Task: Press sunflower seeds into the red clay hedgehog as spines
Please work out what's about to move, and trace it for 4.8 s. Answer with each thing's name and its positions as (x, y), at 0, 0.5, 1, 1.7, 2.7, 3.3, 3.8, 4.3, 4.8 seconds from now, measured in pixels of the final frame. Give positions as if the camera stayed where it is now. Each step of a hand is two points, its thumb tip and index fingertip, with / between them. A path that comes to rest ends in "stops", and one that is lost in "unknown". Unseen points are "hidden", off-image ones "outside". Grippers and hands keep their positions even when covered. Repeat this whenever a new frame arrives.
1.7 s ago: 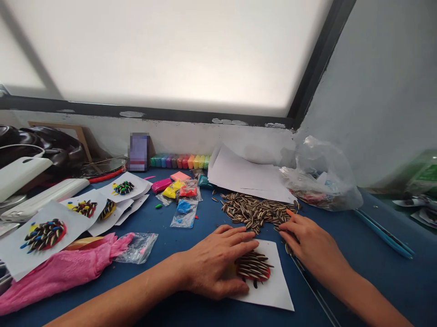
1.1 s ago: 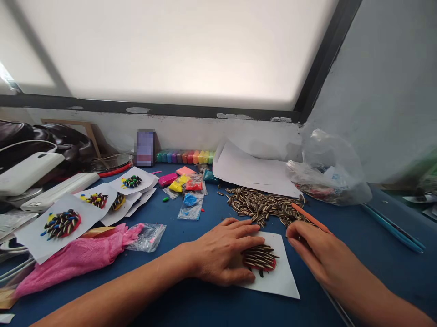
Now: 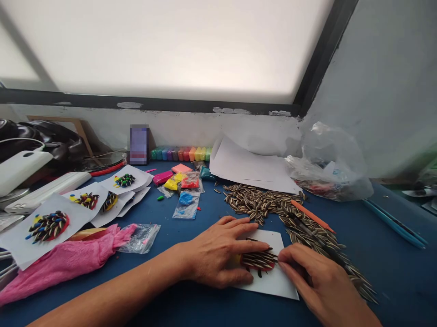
striped sunflower seed: hidden hidden hidden hidden hidden hidden (302, 271) (281, 270) (277, 267)
left hand: (252, 287)/(271, 248) (253, 287)/(271, 249) (252, 287)/(268, 236) (252, 287)/(264, 235) (253, 288)/(265, 234) (253, 286)/(265, 234) (253, 286)/(261, 229) (253, 287)/(261, 231) (251, 286)/(266, 240)
right hand: (283, 260)/(278, 269) (279, 259)/(276, 270) (306, 246)/(300, 251) (297, 242)/(288, 242) (313, 273)/(311, 286) (322, 285)/(318, 299) (309, 274)/(307, 283) (287, 272)/(279, 276) (287, 269)/(279, 274)

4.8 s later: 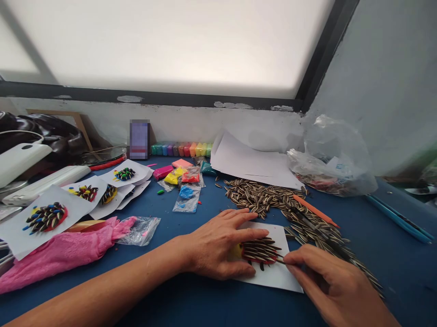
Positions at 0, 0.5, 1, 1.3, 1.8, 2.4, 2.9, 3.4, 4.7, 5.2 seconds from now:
left hand: (254, 280)/(269, 234) (255, 280)/(272, 240) (255, 279)/(274, 245) (254, 276)/(274, 243) (253, 278)/(273, 233) (232, 219)/(244, 215) (238, 222)/(241, 225) (237, 224)/(241, 231) (238, 211)/(246, 214) (239, 210)/(253, 211)
right hand: (291, 262)/(283, 268) (288, 263)/(279, 267) (289, 264)/(278, 267) (287, 262)/(280, 270) (294, 261)/(297, 271) (312, 247)/(308, 252) (295, 233)/(291, 244) (307, 222)/(307, 230) (296, 249)/(301, 269) unknown

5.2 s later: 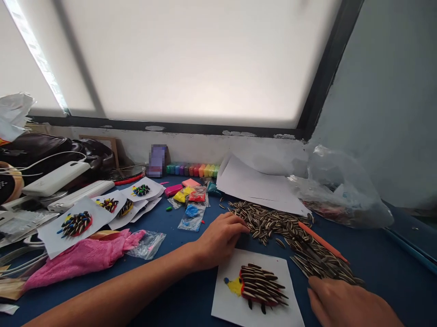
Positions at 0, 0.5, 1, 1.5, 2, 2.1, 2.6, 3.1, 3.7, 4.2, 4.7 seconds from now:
small plastic bag of blue clay: (192, 215) (192, 215) (192, 215) (192, 215) (189, 223) (188, 223) (219, 218) (219, 218) (219, 218) (219, 218) (225, 217)
small plastic bag of red clay: (197, 197) (197, 197) (197, 197) (197, 197) (197, 197) (197, 197) (200, 198) (203, 198) (293, 231) (244, 193) (199, 201)
left hand: (239, 233)/(252, 235) (232, 223)/(244, 224) (233, 230)/(245, 228) (202, 195)/(208, 192) (190, 214)/(197, 211) (189, 214)/(193, 213) (208, 193)/(211, 193) (199, 195)/(204, 196) (286, 222)/(280, 222) (237, 186)/(240, 191) (208, 217)/(226, 214)

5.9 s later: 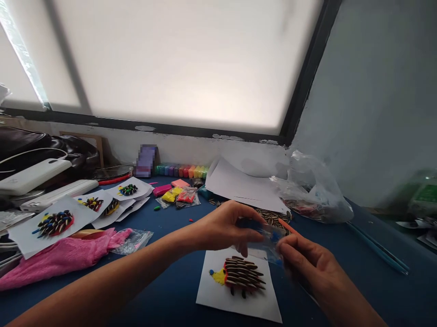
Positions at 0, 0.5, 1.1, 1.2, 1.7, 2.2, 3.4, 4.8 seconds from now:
small plastic bag of blue clay: (266, 240) (275, 223) (258, 257) (260, 254) (259, 252) (259, 249) (265, 248) (255, 249)
left hand: (267, 242)/(269, 233) (270, 237)/(267, 208) (268, 246)/(266, 255) (269, 244)/(264, 252) (272, 256)/(268, 250) (263, 254)/(264, 246) (267, 250)/(269, 243) (275, 263)/(264, 266)
right hand: (275, 242)/(277, 257) (274, 243)/(275, 247) (275, 249)/(275, 263) (272, 254)/(273, 269) (270, 252)/(272, 274) (269, 254)/(271, 264) (273, 258)/(264, 248) (271, 262)/(262, 256)

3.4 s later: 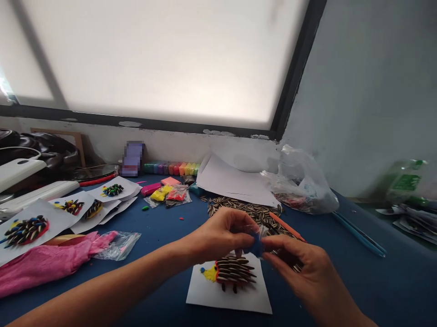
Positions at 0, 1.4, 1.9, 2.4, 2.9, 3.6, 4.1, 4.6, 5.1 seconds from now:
small plastic bag of blue clay: (255, 243) (247, 243) (252, 241) (220, 208) (210, 207) (225, 275) (232, 279) (235, 280) (232, 274)
tiny piece of blue clay: hidden hidden (265, 246) (276, 234) (271, 235) (264, 242) (262, 251) (263, 247) (289, 229)
left hand: (257, 243)/(259, 236) (265, 256)/(254, 260) (258, 251)/(253, 255) (229, 207)/(227, 204) (219, 191)/(221, 205) (259, 245)/(260, 249) (270, 255)/(258, 255) (270, 249)/(263, 254) (265, 244)/(258, 248)
right hand: (263, 251)/(254, 242) (261, 256)/(253, 250) (269, 246)/(271, 253) (276, 231)/(272, 237) (267, 232)/(273, 251) (263, 242)/(262, 244) (261, 256)/(259, 256) (265, 251)/(261, 254) (285, 236)/(282, 234)

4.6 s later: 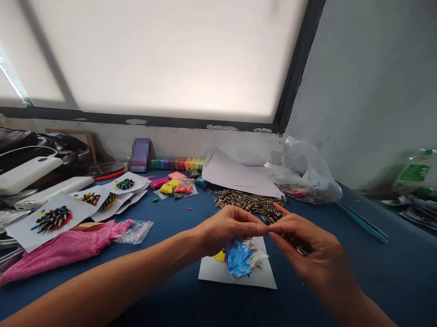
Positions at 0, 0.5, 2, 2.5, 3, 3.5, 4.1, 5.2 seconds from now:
small plastic bag of blue clay: (243, 257) (240, 253) (227, 235) (233, 253) (241, 265) (241, 270) (230, 232) (219, 210)
tiny piece of blue clay: (268, 229) (293, 214) (261, 234) (259, 232) (263, 240) (264, 234) (266, 228) (252, 230)
left hand: (275, 230)/(268, 236) (270, 226)/(264, 231) (253, 209)/(249, 219) (262, 220)/(256, 238) (269, 229)/(265, 249) (273, 244)/(264, 253) (250, 201)/(253, 214) (230, 190)/(231, 197)
right hand: (270, 233)/(266, 235) (289, 219)/(286, 218) (260, 234)/(261, 246) (261, 233)/(256, 237) (259, 240)/(264, 250) (259, 246)/(276, 252) (267, 230)/(266, 237) (253, 232)/(251, 236)

